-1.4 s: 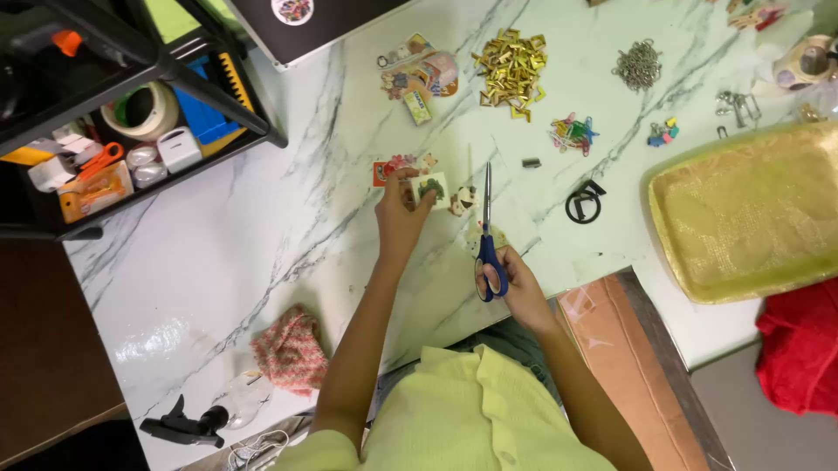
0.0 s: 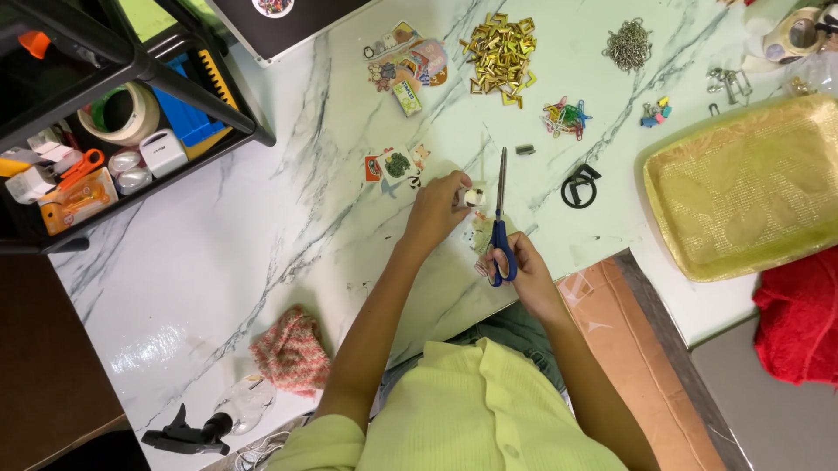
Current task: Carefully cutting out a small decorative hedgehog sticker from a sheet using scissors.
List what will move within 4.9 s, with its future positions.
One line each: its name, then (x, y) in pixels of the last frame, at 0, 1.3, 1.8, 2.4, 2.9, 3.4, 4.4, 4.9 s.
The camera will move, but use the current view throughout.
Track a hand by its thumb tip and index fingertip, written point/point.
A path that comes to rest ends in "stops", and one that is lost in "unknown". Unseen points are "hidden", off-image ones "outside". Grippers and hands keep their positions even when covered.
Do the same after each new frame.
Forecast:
blue-handled scissors: (499, 218) (486, 230) (485, 230) (488, 232) (492, 232) stops
right hand: (497, 249)/(505, 256) (493, 265)/(482, 260) (491, 272)/(481, 264) (491, 275)/(482, 265) (497, 278)/(488, 264) (497, 283)/(488, 269) (499, 286)/(490, 270) (508, 287)/(494, 272)

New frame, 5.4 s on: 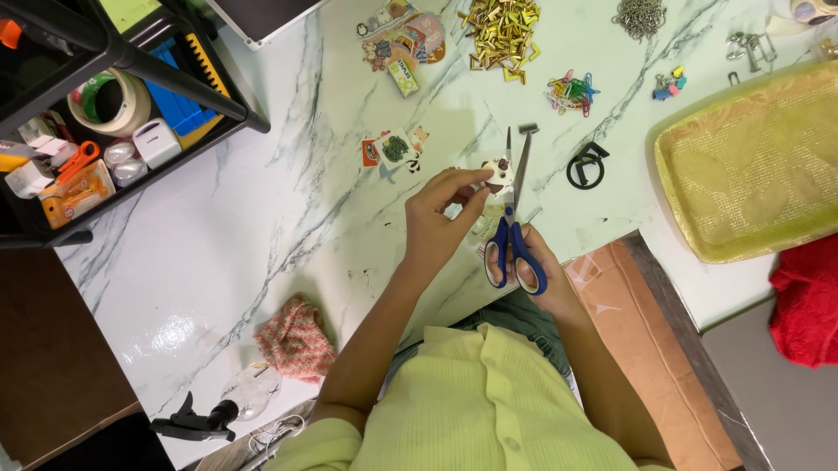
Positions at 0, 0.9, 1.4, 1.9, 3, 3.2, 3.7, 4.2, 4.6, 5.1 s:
left hand: (485, 193)/(488, 172) (502, 214)/(506, 199) (502, 212)/(505, 199) (492, 196)/(493, 183) (490, 181)/(489, 168) (489, 182)/(488, 169) (491, 189)/(490, 174) (497, 197)/(494, 181) (500, 202)/(497, 186) (499, 204)/(498, 192)

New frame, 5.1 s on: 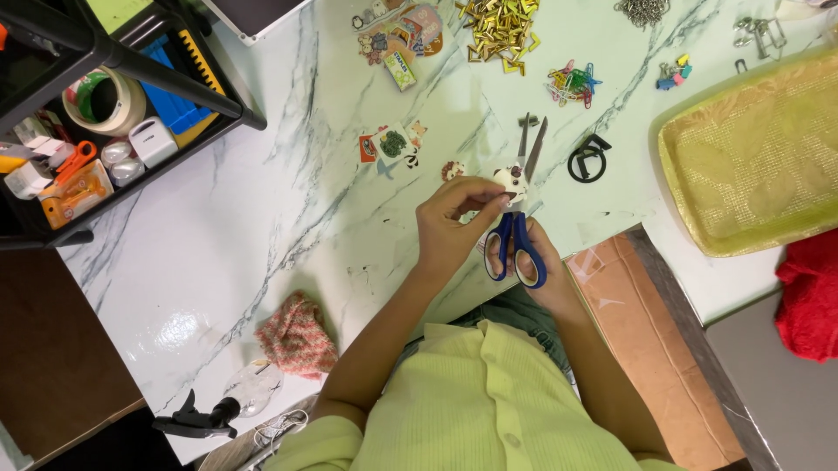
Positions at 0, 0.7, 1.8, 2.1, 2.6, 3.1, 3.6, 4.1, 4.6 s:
white and brown animal sticker: (511, 181) (497, 171) (504, 175) (512, 179) (510, 181) (500, 172) (496, 162) (492, 158) (504, 160)
left hand: (500, 200)/(499, 188) (491, 179)/(486, 164) (496, 187)/(493, 166) (502, 195)/(499, 177) (495, 193)/(495, 174) (485, 172)/(486, 160) (496, 170)/(490, 142) (492, 163)/(484, 139) (495, 173)/(495, 139)
right hand: (527, 258)/(501, 235) (521, 264)/(505, 248) (527, 262)/(500, 247) (530, 261)/(502, 241) (532, 261)/(511, 241) (528, 264)/(513, 248) (524, 263)/(510, 251) stops

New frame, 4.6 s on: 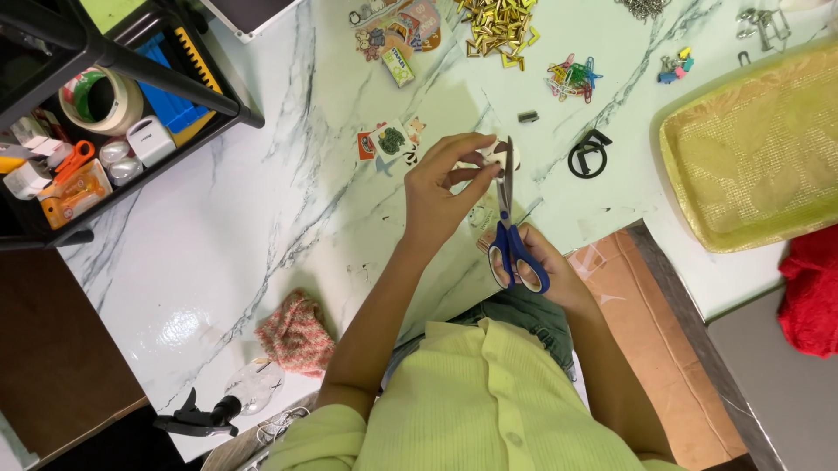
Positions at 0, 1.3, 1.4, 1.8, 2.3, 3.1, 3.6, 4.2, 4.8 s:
blue-handled scissors: (505, 216) (516, 210) (518, 209) (523, 205) (525, 203) (525, 203) (516, 208) stops
white and brown animal sticker: (501, 157) (507, 165) (509, 166) (513, 168) (515, 171) (515, 174) (504, 164) stops
left hand: (493, 170)/(492, 137) (502, 182)/(496, 157) (499, 183)/(495, 159) (497, 186)/(496, 170) (499, 193)/(499, 178) (499, 197)/(501, 183) (495, 175)/(492, 158) (504, 176)/(501, 157) (505, 178)/(502, 158)
right hand: (525, 267)/(503, 251) (537, 269)/(499, 244) (541, 266)/(502, 238) (545, 263)/(508, 230) (545, 261)/(509, 230) (542, 261)/(517, 239) (534, 263)/(516, 247) (535, 265)/(503, 242) (537, 266)/(508, 242)

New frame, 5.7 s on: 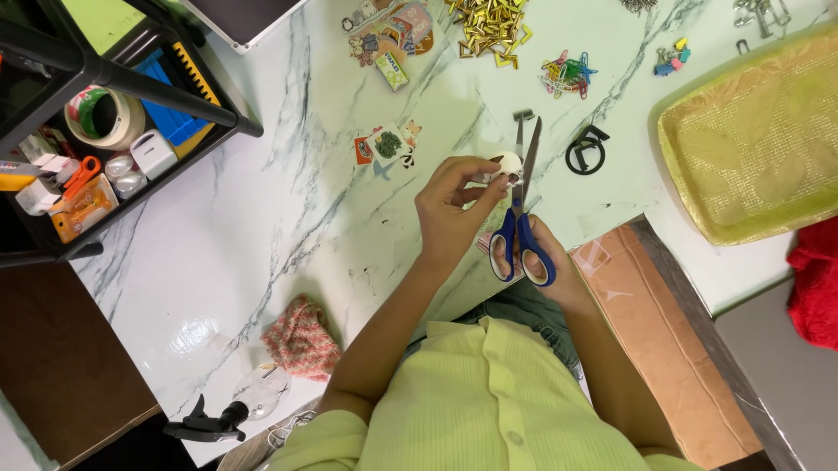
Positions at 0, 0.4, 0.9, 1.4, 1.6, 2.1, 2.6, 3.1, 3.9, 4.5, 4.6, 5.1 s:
left hand: (502, 182)/(497, 165) (505, 187)/(500, 171) (503, 195)/(499, 178) (498, 182)/(496, 165) (498, 176)/(494, 157) (497, 166)/(495, 152) (500, 172)/(497, 161) (498, 172)/(494, 160) (495, 167)/(494, 150) (500, 176)/(500, 158) (501, 178)/(502, 160) (501, 186)/(501, 167)

